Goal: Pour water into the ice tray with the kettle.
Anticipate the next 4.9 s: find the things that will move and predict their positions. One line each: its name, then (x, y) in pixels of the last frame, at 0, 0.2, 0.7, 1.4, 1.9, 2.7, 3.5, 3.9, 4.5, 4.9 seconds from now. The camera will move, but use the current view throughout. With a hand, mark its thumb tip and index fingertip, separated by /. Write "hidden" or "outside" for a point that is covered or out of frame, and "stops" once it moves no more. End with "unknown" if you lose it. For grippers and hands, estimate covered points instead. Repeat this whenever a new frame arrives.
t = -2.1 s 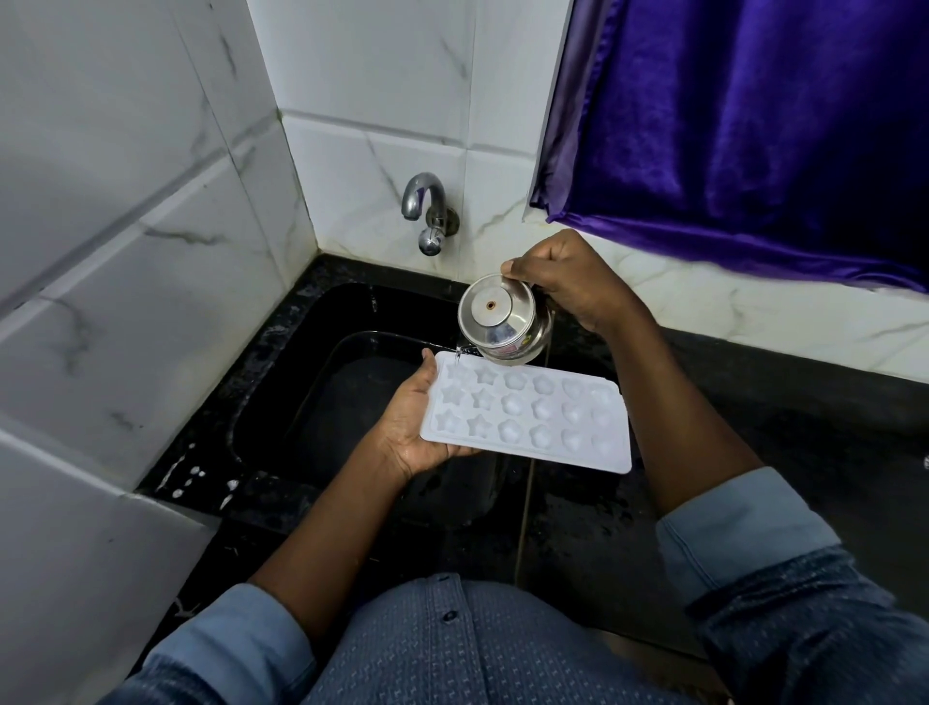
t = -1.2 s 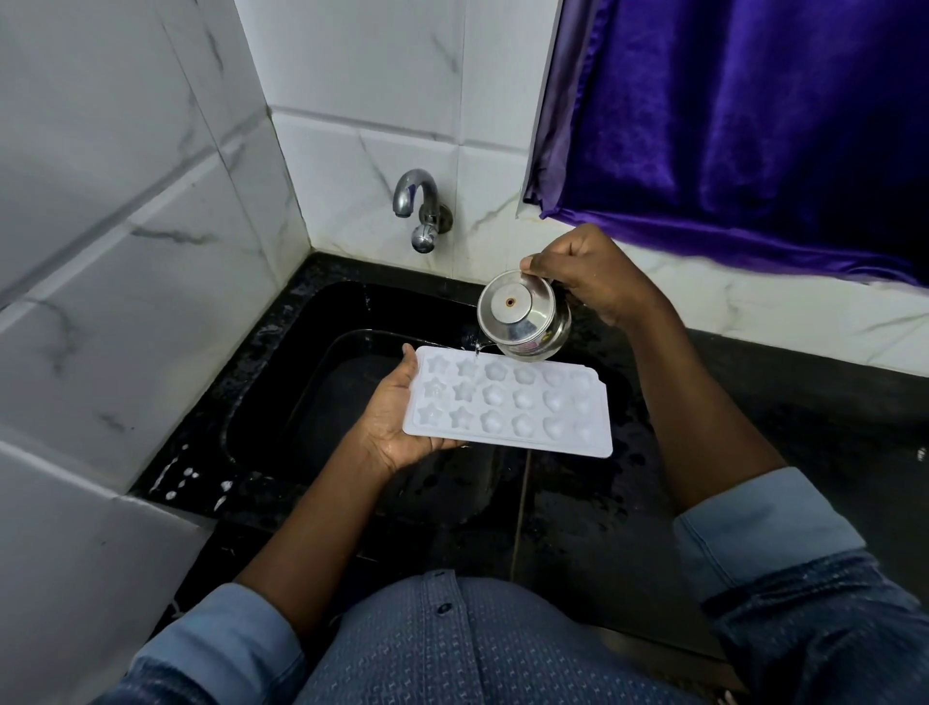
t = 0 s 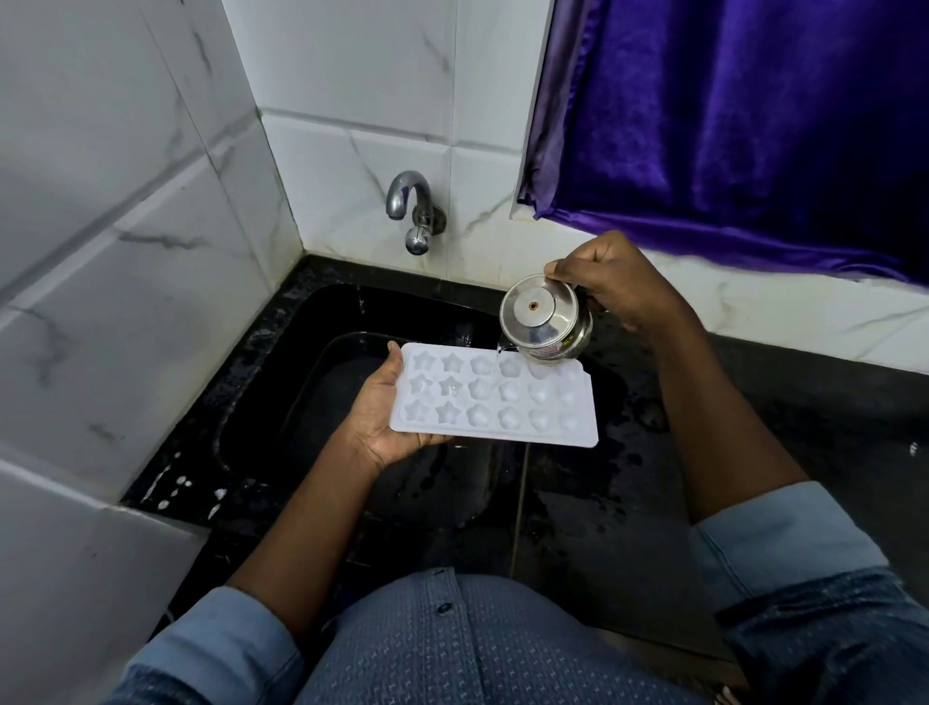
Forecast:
small steel kettle with lid: (546, 318) (544, 320) (542, 318) (559, 321) (565, 325) (565, 330) (599, 340) (596, 345) (605, 347) (617, 350)
right hand: (544, 269)/(565, 298) (543, 271)/(562, 300) (540, 269)/(554, 297) (559, 272)/(586, 302) (567, 278)/(579, 307) (568, 280)/(582, 308) (606, 293)/(632, 327) (605, 299)/(636, 335) (614, 302)/(635, 338) (626, 306)/(660, 343)

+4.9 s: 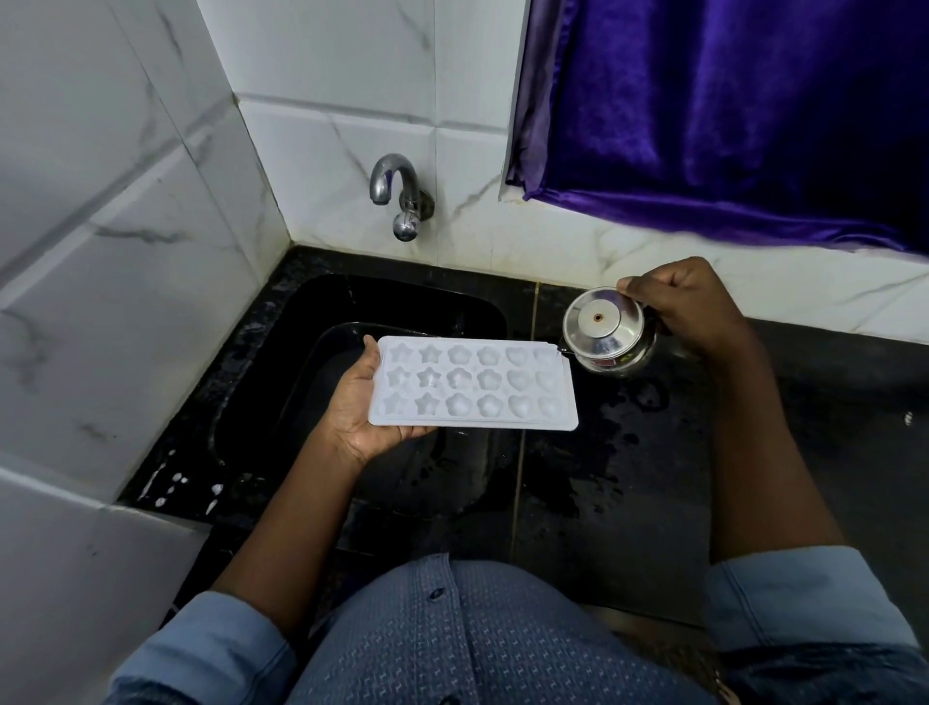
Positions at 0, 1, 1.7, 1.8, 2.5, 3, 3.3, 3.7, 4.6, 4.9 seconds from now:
small steel kettle with lid: (608, 330) (612, 331) (607, 338) (608, 339) (606, 334) (606, 332) (600, 330) (584, 334) (576, 328) (554, 330)
left hand: (381, 334)/(446, 356) (379, 332)/(443, 354) (370, 330)/(437, 348) (366, 329)/(434, 345) (362, 329)/(430, 345) (361, 330)/(430, 347) (367, 331)/(435, 348) (371, 332)/(439, 350) stops
right hand: (617, 284)/(652, 321) (621, 285)/(666, 321) (615, 290)/(657, 326) (617, 292)/(656, 327) (613, 287)/(652, 319) (610, 286)/(661, 315) (606, 283)/(652, 316) (588, 285)/(623, 323) (579, 276)/(618, 313) (554, 280)/(602, 313)

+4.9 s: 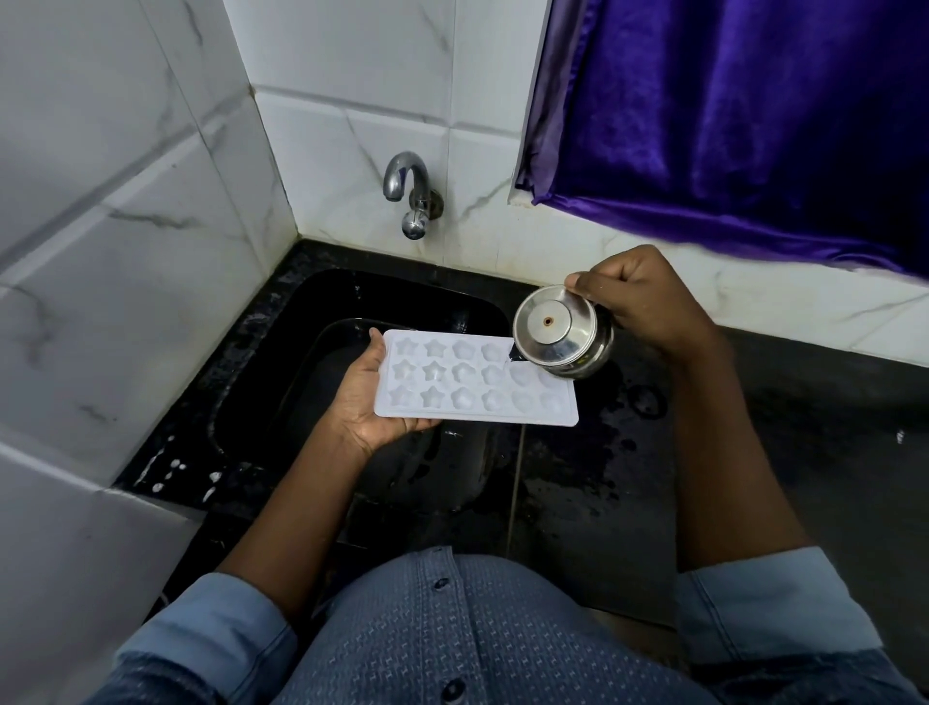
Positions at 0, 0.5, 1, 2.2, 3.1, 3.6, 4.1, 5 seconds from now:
small steel kettle with lid: (563, 331) (563, 320) (567, 313) (532, 313) (533, 315) (510, 315) (499, 317) (499, 312)
right hand: (565, 281)/(611, 317) (568, 267)/(622, 301) (574, 261)/(627, 295) (532, 265)/(577, 300) (532, 263)/(583, 298) (510, 266)/(568, 293) (497, 265)/(549, 294) (497, 262)/(554, 284)

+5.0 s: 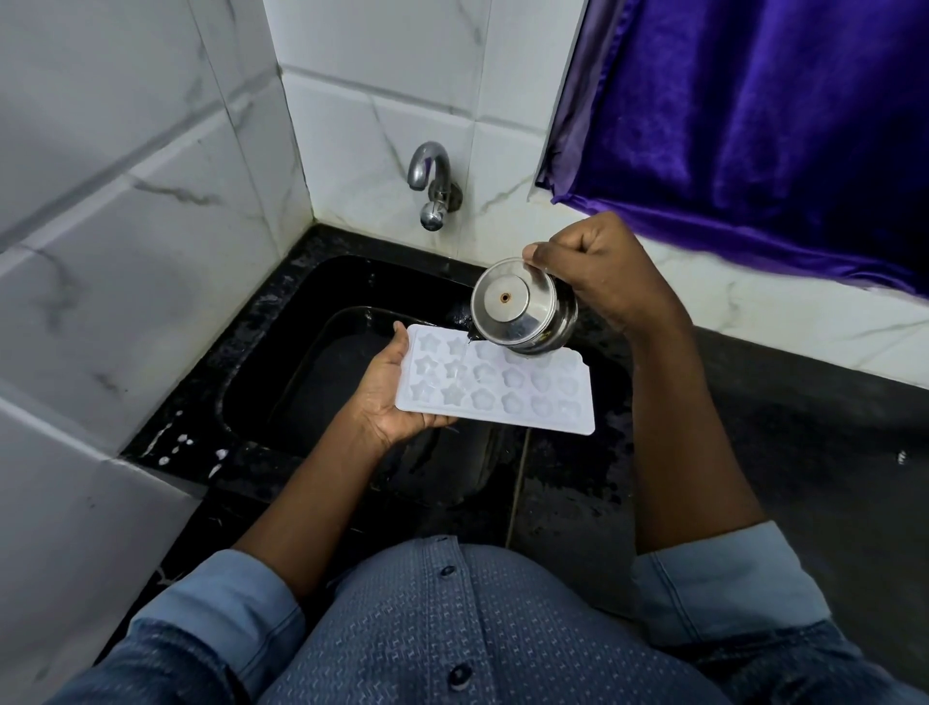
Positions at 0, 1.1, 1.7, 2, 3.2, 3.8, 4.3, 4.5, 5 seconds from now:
white ice tray with shaped molds: (496, 378) (501, 381) (501, 381) (501, 381) (487, 380) (509, 380) (533, 386) (536, 387) (536, 396)
small steel kettle with lid: (523, 305) (495, 298) (488, 297) (488, 298) (580, 309) (622, 328) (624, 325) (616, 331) (604, 345)
left hand: (405, 324)/(466, 350) (409, 323)/(468, 349) (409, 323)/(470, 348) (407, 323)/(467, 350) (400, 327)/(463, 352) (434, 328)/(483, 354) (460, 334)/(510, 353) (463, 334)/(513, 355) (467, 340)/(504, 366)
right hand: (524, 256)/(581, 280) (492, 247)/(539, 283) (484, 245)/(535, 279) (487, 244)/(523, 280) (621, 265)/(623, 291) (662, 304)/(673, 319) (659, 314)/(664, 326) (645, 323)/(646, 331) (629, 340)/(634, 349)

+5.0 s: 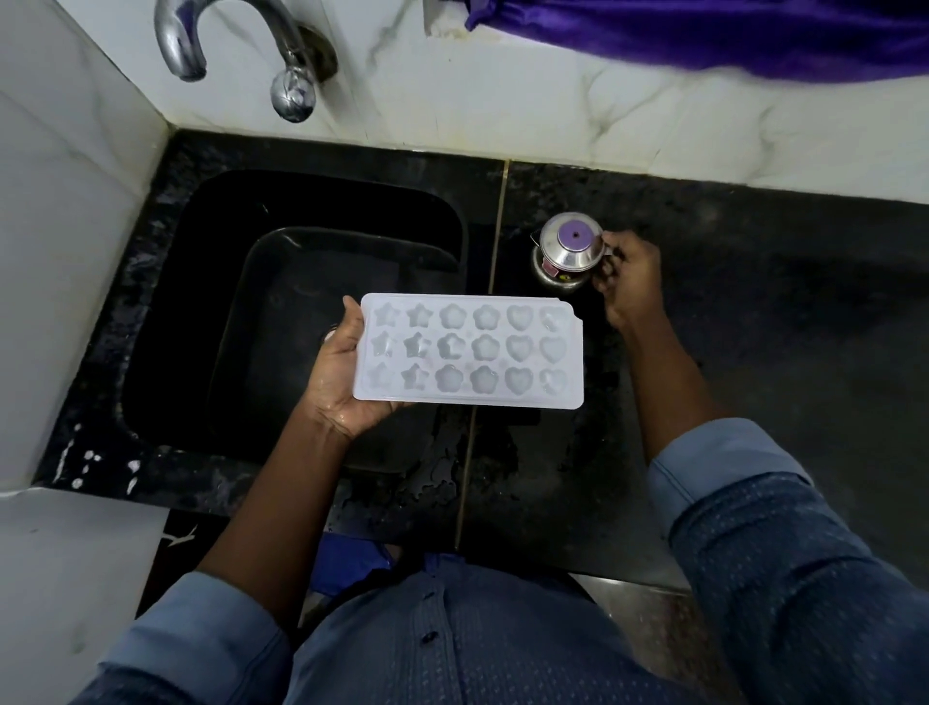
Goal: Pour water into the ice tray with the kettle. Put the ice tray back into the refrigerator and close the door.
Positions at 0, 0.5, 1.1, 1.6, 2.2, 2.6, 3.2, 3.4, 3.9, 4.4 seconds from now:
white ice tray with shaped molds: (469, 350) (470, 358) (451, 385) (384, 432) (220, 576) (120, 703) outside outside outside outside
left hand: (358, 298)/(425, 315) (354, 304)/(426, 320) (312, 345)/(405, 353) (229, 429)/(321, 407) (20, 672)/(153, 581) outside outside outside outside outside
right hand: (601, 239)/(607, 252) (646, 239)/(651, 249) (571, 333)/(525, 339) (477, 351)/(449, 364) (267, 443)/(259, 469) (131, 547)/(138, 592) outside outside outside outside

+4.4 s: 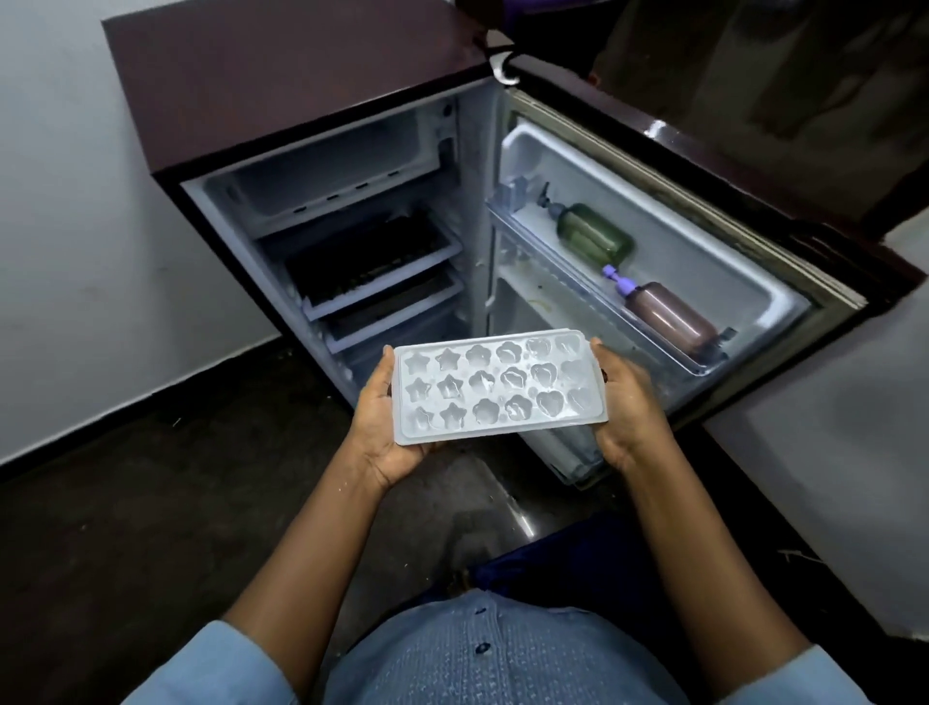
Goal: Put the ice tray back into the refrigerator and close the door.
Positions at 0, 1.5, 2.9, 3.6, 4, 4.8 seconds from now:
white ice tray with shaped molds: (498, 385) (364, 258) (341, 174) (336, 168) (330, 155) hidden
left hand: (392, 348)/(451, 363) (284, 274)/(295, 272) (293, 215)/(279, 183) (347, 221)/(323, 189) (349, 201)/(317, 172) (362, 249)/(328, 211)
right hand: (589, 346)/(564, 356) (431, 227)/(422, 228) (398, 156)/(395, 158) (377, 201)/(374, 168) (357, 186)/(365, 153) (369, 225)/(387, 196)

